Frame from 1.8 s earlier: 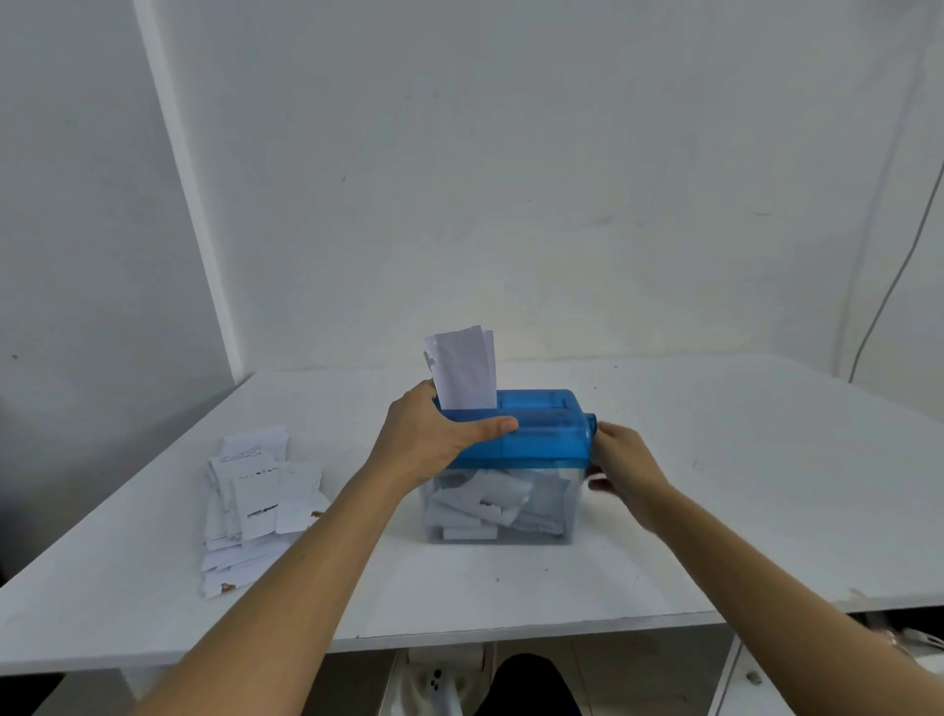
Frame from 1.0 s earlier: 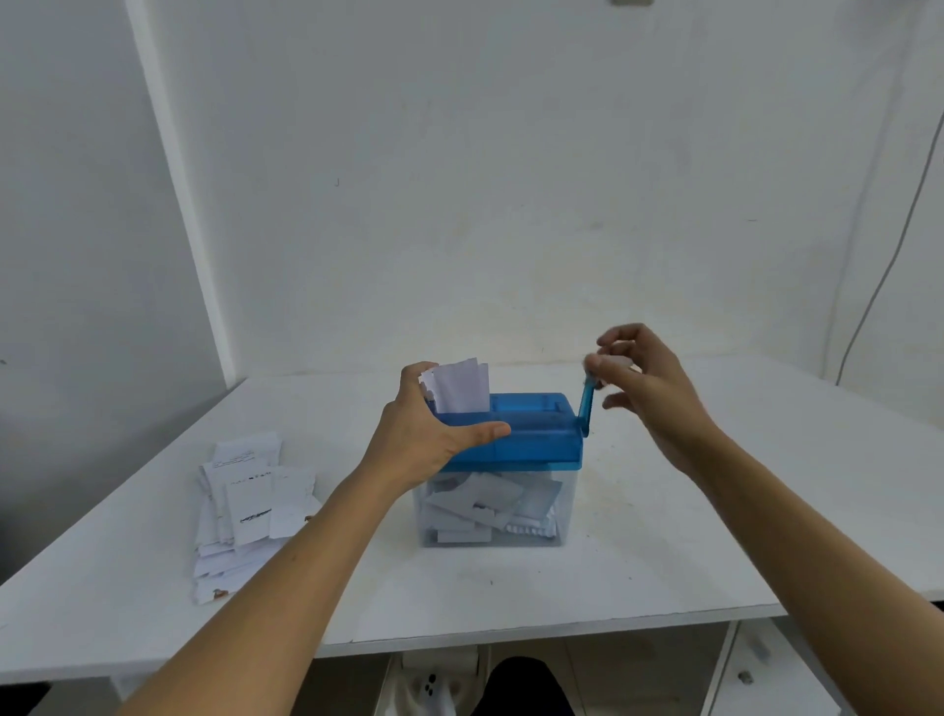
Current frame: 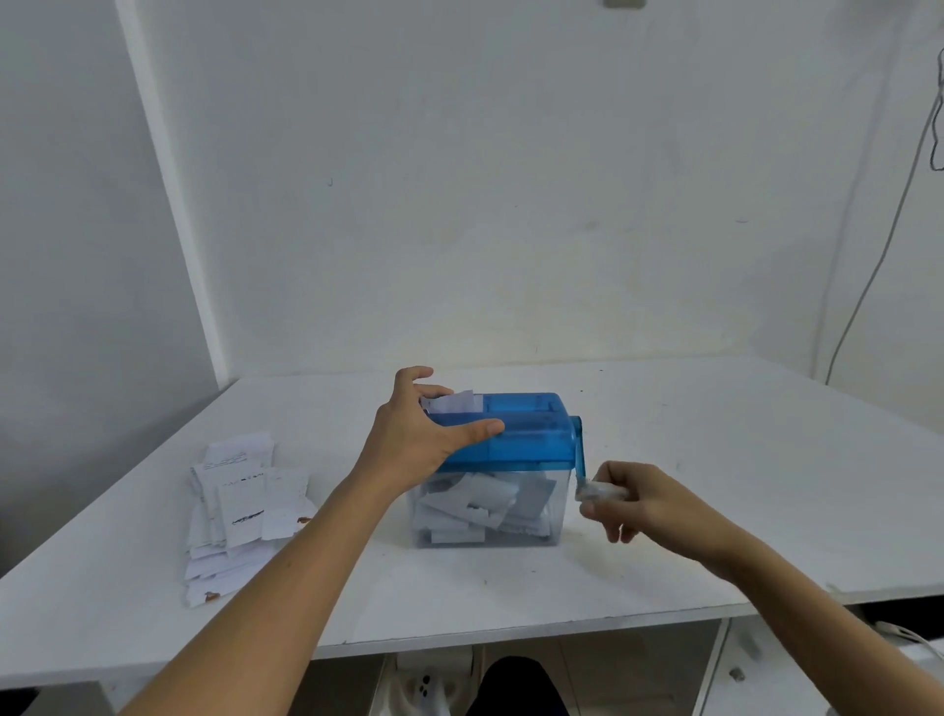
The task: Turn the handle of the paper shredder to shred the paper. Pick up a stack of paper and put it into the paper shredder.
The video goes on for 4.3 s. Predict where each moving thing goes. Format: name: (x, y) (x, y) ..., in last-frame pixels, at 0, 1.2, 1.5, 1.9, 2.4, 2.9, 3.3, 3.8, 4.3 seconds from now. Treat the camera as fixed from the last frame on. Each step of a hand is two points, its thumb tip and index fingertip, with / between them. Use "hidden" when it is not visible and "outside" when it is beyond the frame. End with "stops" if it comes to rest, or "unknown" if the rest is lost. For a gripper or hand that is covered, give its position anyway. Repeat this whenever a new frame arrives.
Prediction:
blue shredder crank handle with clear knob: (583, 475) (571, 395) (578, 428) (588, 457) (574, 393) (572, 402) (572, 391) stops
left hand: (500, 417)/(436, 366) (497, 419)/(448, 379) (497, 417)/(449, 378) (496, 417)/(449, 380) (498, 420)/(455, 386) (463, 399)/(446, 376) (247, 471)/(237, 448) (235, 508)/(209, 508) (249, 510)/(233, 509)
right hand: (574, 503)/(588, 510) (566, 351)/(568, 370) (573, 410)/(565, 429) (592, 449)/(591, 492) (567, 358)/(577, 374) (541, 359)/(544, 353) (421, 358)/(418, 353) (260, 498)/(297, 470) (284, 500)/(297, 481)

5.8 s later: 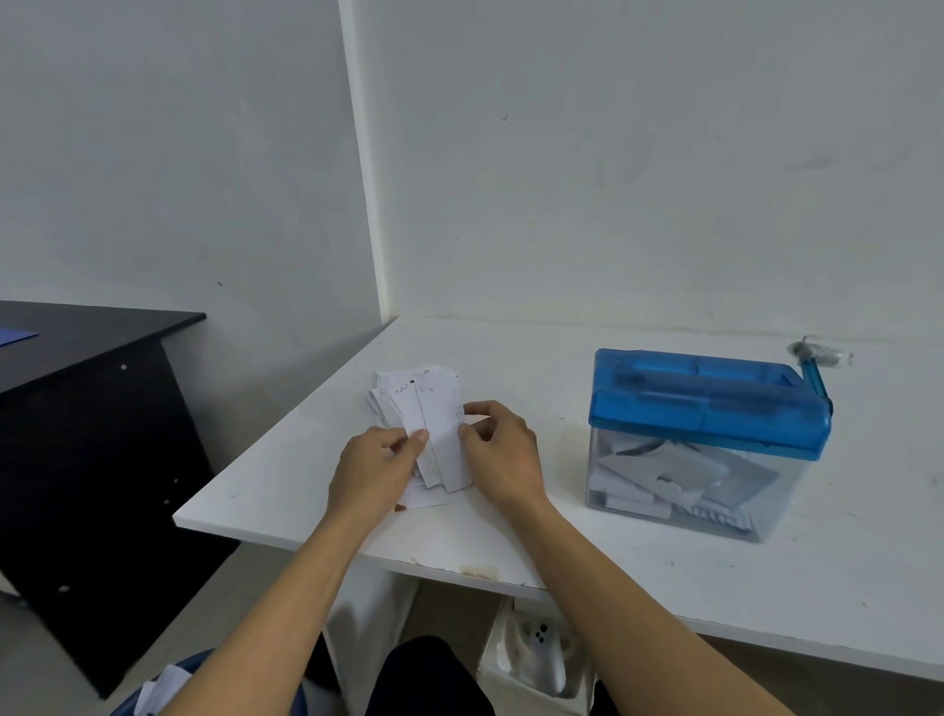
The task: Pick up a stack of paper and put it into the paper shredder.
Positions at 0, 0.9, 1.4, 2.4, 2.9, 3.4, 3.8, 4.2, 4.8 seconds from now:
stack of white paper slips with black marks: (438, 431) (445, 433) (465, 378) (649, 295) (646, 298) (682, 301) (685, 300) (684, 290) (663, 284)
left hand: (420, 427)/(421, 440) (414, 432)/(409, 464) (462, 376)/(479, 368) (625, 322)/(629, 324) (637, 323)/(636, 322) (636, 344)/(644, 331) (657, 339)/(654, 354) (640, 323)/(648, 339) (656, 312)/(649, 326)
right hand: (461, 421)/(459, 407) (472, 419)/(476, 402) (480, 389)/(465, 377) (669, 328)/(670, 346) (658, 336)/(655, 341) (671, 347)/(677, 346) (656, 349)/(654, 336) (696, 308)/(684, 302) (706, 316)/(685, 291)

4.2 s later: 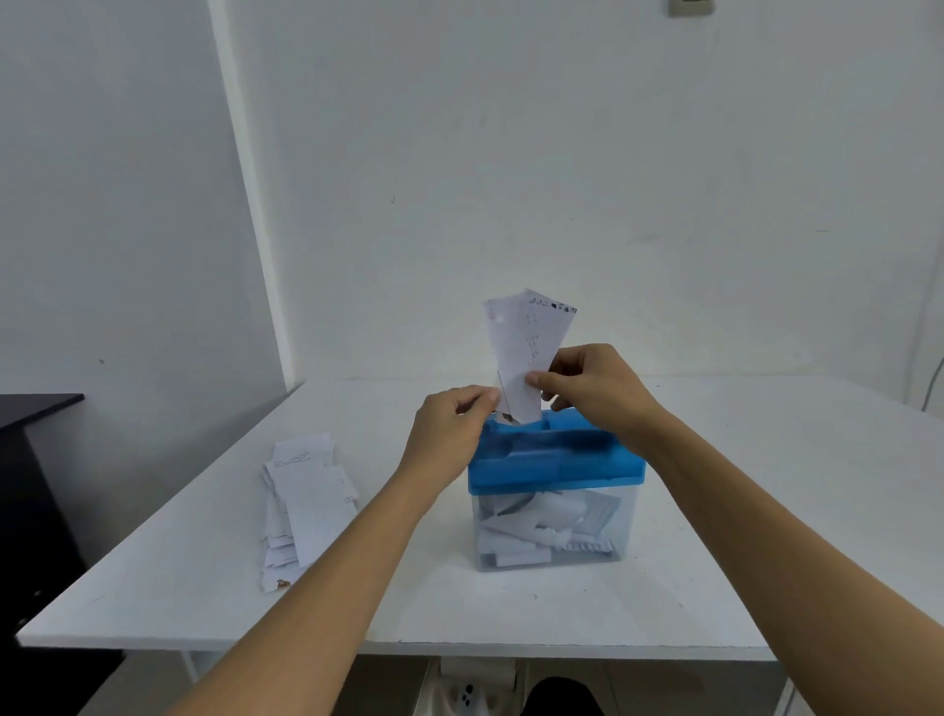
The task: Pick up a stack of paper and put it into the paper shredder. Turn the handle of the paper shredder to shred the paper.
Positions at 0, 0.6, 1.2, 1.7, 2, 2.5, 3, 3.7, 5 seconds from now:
blue shredder crank handle with clear knob: (630, 403) (630, 403) (630, 403) (630, 403) (630, 403) (630, 403) (624, 416) (647, 495) (649, 493)
stack of white paper slips with black marks: (524, 356) (507, 352) (519, 357) (521, 365) (530, 372) (522, 365) (520, 371) (520, 380) (524, 406)
left hand: (491, 386)/(503, 398) (502, 376)/(500, 387) (514, 397)/(524, 397) (516, 404)/(514, 401) (516, 412)/(514, 404) (515, 406)/(511, 404) (506, 410)/(504, 419) (575, 427)/(518, 407) (568, 442)/(519, 398)
right hand: (533, 371)/(526, 366) (544, 376)/(526, 357) (518, 376)/(519, 374) (522, 387)/(515, 371) (526, 402)/(520, 382) (518, 407)/(514, 380) (650, 448)/(614, 400) (629, 520)/(646, 519) (625, 503)/(636, 496)

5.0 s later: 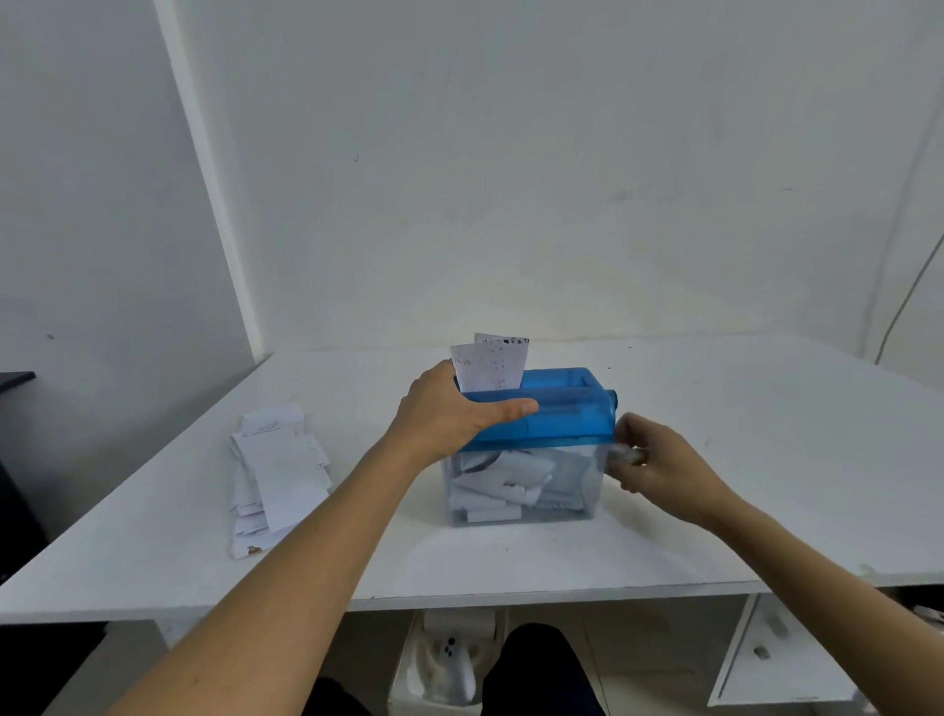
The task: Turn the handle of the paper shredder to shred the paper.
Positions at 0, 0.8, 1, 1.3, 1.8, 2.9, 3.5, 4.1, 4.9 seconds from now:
blue shredder crank handle with clear knob: (618, 447) (609, 361) (609, 386) (617, 426) (622, 369) (641, 417) stops
stack of white paper slips with black marks: (493, 365) (496, 382) (498, 383) (501, 389) hidden hidden hidden hidden hidden
left hand: (536, 398)/(489, 358) (533, 402)/(498, 372) (533, 404)/(498, 369) (533, 405)/(496, 367) (532, 405)/(499, 367) (526, 364)/(499, 354) (481, 425)/(485, 426) (491, 421)/(497, 414) (491, 386)/(495, 384)
right hand: (595, 458)/(605, 451) (600, 314)/(610, 332) (592, 346)/(606, 376) (604, 423)/(600, 458) (612, 339)/(629, 374) (530, 359)/(537, 370) (534, 373)/(521, 382) (530, 417)/(510, 406) (532, 377)/(532, 384)

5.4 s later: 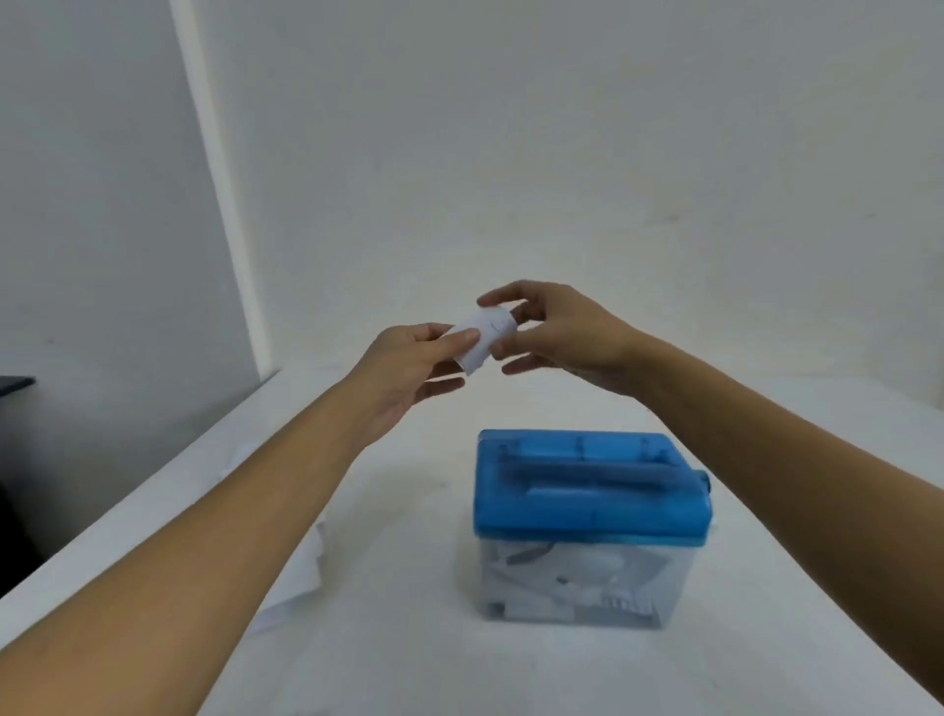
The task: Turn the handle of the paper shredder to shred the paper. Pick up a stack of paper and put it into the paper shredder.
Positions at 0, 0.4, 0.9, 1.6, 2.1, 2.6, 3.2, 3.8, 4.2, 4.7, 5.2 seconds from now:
small folded white paper scrap: (481, 337) (271, 410) (284, 568) hidden hidden hidden hidden hidden hidden hidden hidden
stack of white paper slips with a pen doodle: hidden hidden hidden (300, 542) (326, 502) (309, 519) (275, 523) (276, 551) (266, 544) (363, 370) (554, 366)
left hand: (475, 335)/(475, 343) (261, 409)/(260, 416) (262, 532)/(228, 586) (254, 546)/(244, 547) (282, 562)/(274, 524) (281, 570)/(258, 523) (251, 544)/(262, 561) (245, 566)/(268, 550) (250, 559)/(268, 547) (348, 423)/(381, 385) (536, 412)/(539, 400)
right hand: (492, 349)/(480, 311) (277, 401)/(289, 402) (299, 540)/(295, 545) (321, 524)/(338, 485) (343, 486)/(340, 518) (328, 510)/(326, 501) (286, 526)/(283, 488) (284, 565)/(281, 512) (292, 564)/(294, 527) (385, 441)/(376, 453) (563, 412)/(554, 396)

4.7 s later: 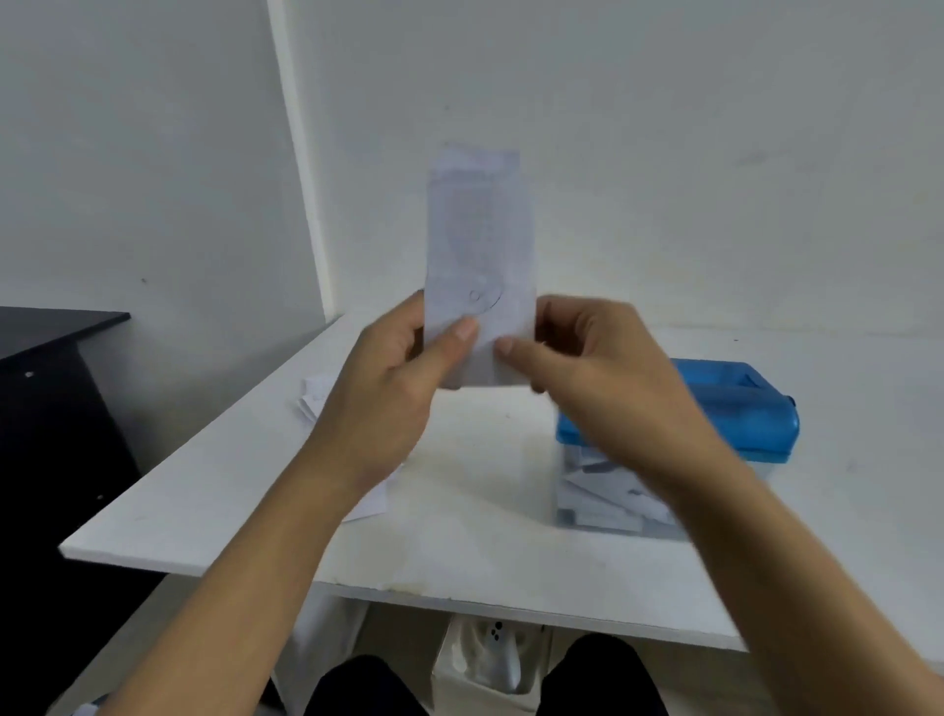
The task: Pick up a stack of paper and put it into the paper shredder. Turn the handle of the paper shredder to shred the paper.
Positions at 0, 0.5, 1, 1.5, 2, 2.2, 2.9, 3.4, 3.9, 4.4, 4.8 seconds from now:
blue shredder crank handle with clear knob: hidden hidden hidden hidden (774, 423) (772, 439) (844, 387) (774, 391) (798, 478) (822, 373) (775, 379)
stack of white paper slips with a pen doodle: (481, 269) (642, 291) (644, 302) (643, 305) (633, 308) (629, 308) (635, 323) (637, 334) (635, 347) (635, 359) (635, 364)
left hand: (465, 317)/(492, 287) (622, 334)/(622, 326) (621, 350)/(619, 333) (625, 352)/(629, 334) (618, 352)/(618, 333) (616, 354)/(615, 334) (687, 384)/(635, 345) (699, 391)/(629, 345) (699, 390)/(626, 342) (703, 392)/(634, 344) (696, 389)/(635, 343)
right hand: (499, 334)/(490, 346) (650, 334)/(639, 322) (652, 346)/(640, 327) (669, 339)/(668, 332) (758, 490)/(739, 427) (738, 501)/(738, 458) (836, 392)/(850, 366) (774, 368)/(762, 381) (788, 514)/(802, 520) (827, 333)/(831, 318) (783, 338)/(779, 357)

